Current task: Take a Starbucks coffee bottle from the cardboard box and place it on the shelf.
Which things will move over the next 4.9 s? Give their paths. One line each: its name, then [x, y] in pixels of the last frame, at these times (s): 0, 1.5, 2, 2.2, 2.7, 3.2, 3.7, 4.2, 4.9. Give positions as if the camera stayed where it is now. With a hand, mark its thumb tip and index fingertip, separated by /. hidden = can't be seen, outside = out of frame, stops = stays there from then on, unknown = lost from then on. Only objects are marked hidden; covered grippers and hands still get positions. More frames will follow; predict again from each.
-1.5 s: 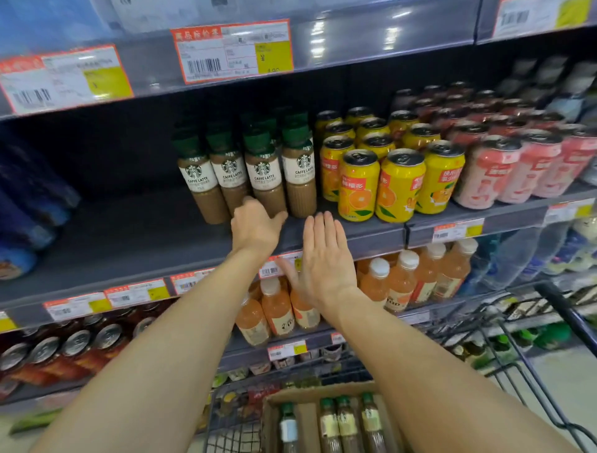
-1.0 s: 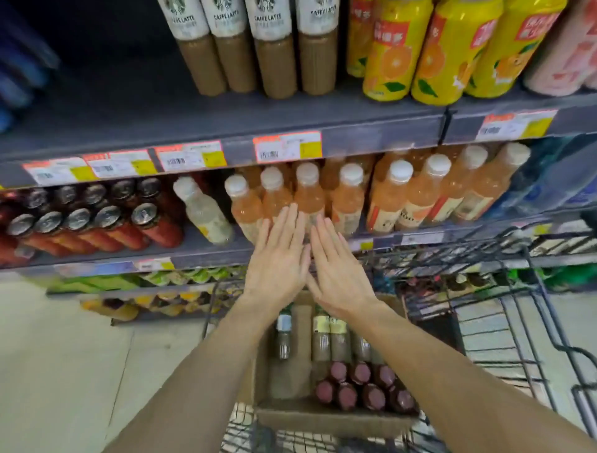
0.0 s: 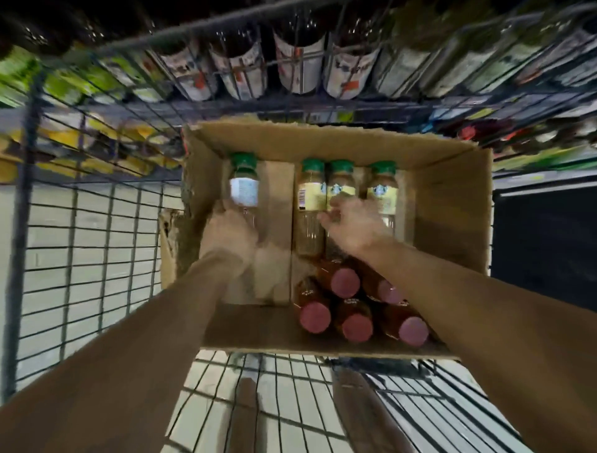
white-label Starbucks coffee bottle: [243, 199] [218, 219] hidden hidden hidden hidden hidden hidden hidden
yellow-label Starbucks coffee bottle: [311, 206] [254, 203] hidden hidden hidden hidden hidden hidden hidden
left hand: [248, 216]/[231, 207] [259, 208]/[239, 206] unknown
right hand: [319, 213]/[331, 211] [254, 216]/[281, 195] unknown

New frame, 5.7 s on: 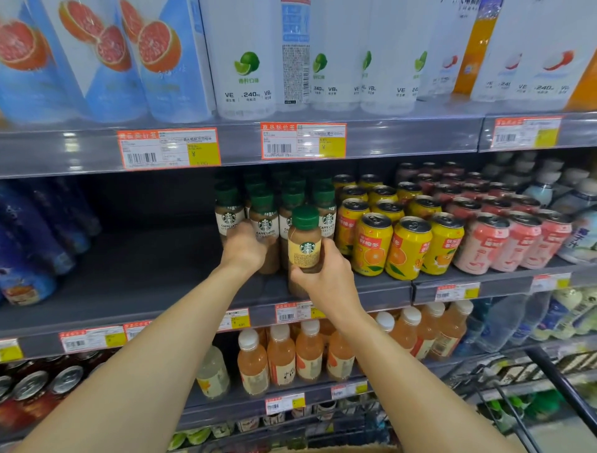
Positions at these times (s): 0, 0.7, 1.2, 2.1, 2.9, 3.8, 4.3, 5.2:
yellow-label Starbucks coffee bottle: [304, 252] [304, 250] [291, 251] [234, 235] [234, 232] [232, 243] stops
left hand: [272, 232]/[262, 228] [265, 250]/[246, 251] [234, 301]/[212, 273] [210, 306]/[189, 276] [218, 316]/[191, 278] [206, 336]/[194, 296] outside/[275, 418] outside
right hand: [291, 268]/[308, 242] [292, 264]/[307, 243] [281, 277]/[304, 252] [227, 264]/[249, 251] [228, 259]/[244, 253] [209, 321]/[226, 292] outside/[318, 448] outside

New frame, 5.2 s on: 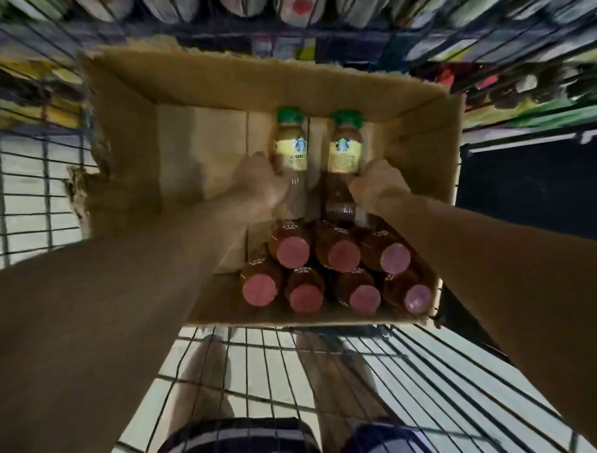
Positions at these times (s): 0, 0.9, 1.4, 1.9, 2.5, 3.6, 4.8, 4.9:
yellow-label Starbucks coffee bottle: [290, 163] [283, 161] [38, 32] hidden hidden hidden hidden hidden
yellow-label Starbucks coffee bottle: [343, 165] [319, 161] [245, 71] hidden hidden hidden hidden hidden
left hand: [288, 168]/[269, 171] [304, 165]/[286, 169] [191, 88]/[157, 85] unknown
right hand: [355, 177]/[366, 175] [302, 175]/[322, 172] [199, 123]/[277, 88] unknown

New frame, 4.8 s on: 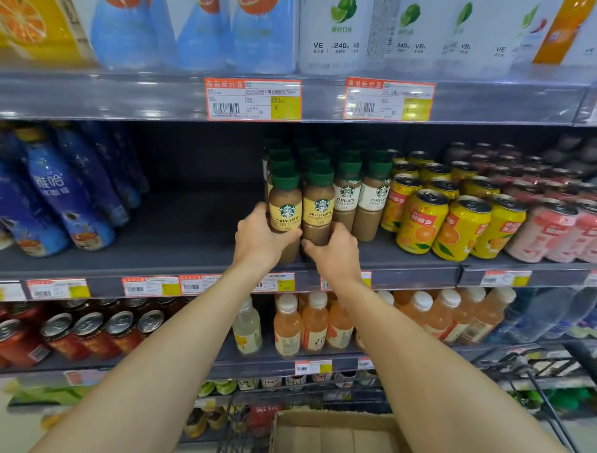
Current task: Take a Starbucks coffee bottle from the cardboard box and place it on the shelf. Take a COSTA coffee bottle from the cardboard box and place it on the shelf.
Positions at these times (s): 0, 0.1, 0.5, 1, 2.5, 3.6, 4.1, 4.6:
left hand: [302, 228]/[281, 213] [301, 228]/[280, 214] [301, 229]/[283, 215] [302, 231]/[284, 215] [306, 228]/[273, 211] outside/[370, 427] outside outside
right hand: [304, 239]/[324, 230] [304, 238]/[326, 230] [306, 242]/[325, 242] [323, 279]/[342, 248] [301, 294]/[339, 245] outside outside outside

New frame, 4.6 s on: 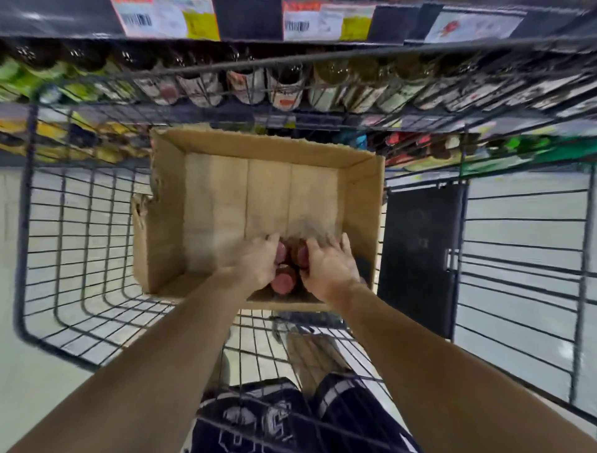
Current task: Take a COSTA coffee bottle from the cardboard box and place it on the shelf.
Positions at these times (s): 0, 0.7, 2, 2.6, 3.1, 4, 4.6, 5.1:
dark red COSTA coffee bottle: [279, 252] [214, 214] hidden hidden hidden hidden hidden hidden
dark red COSTA coffee bottle: [300, 253] [265, 226] hidden hidden hidden hidden hidden hidden
left hand: [274, 263]/[277, 238] [222, 242]/[223, 194] unknown
right hand: [304, 265]/[307, 237] [260, 243]/[265, 208] unknown

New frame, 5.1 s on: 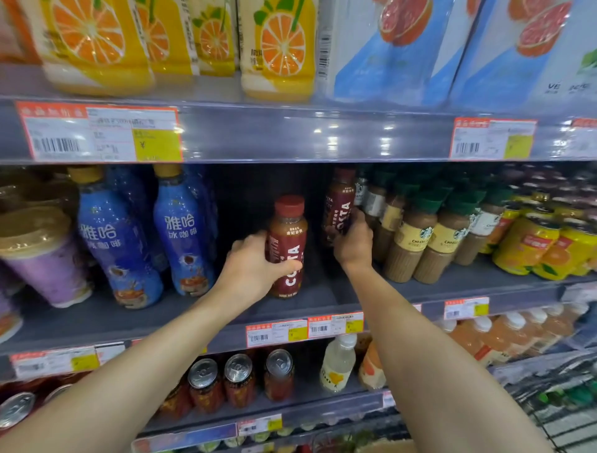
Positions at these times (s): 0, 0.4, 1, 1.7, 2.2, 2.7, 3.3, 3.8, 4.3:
dark red COSTA coffee bottle: [287, 247] [286, 247] [294, 230] [301, 214] [308, 207] stops
left hand: [302, 264]/[285, 244] [302, 265]/[284, 241] [306, 245]/[288, 227] [314, 226]/[294, 208] [322, 219]/[301, 201] [321, 219]/[301, 201] [339, 279]/[323, 244] [321, 452]/[294, 388] outside
right hand: [329, 229]/[345, 213] [326, 229]/[344, 215] [312, 282]/[340, 252] [304, 299]/[336, 275] [305, 297]/[339, 288] [303, 296]/[337, 287] [307, 314]/[336, 270] outside/[324, 407] outside

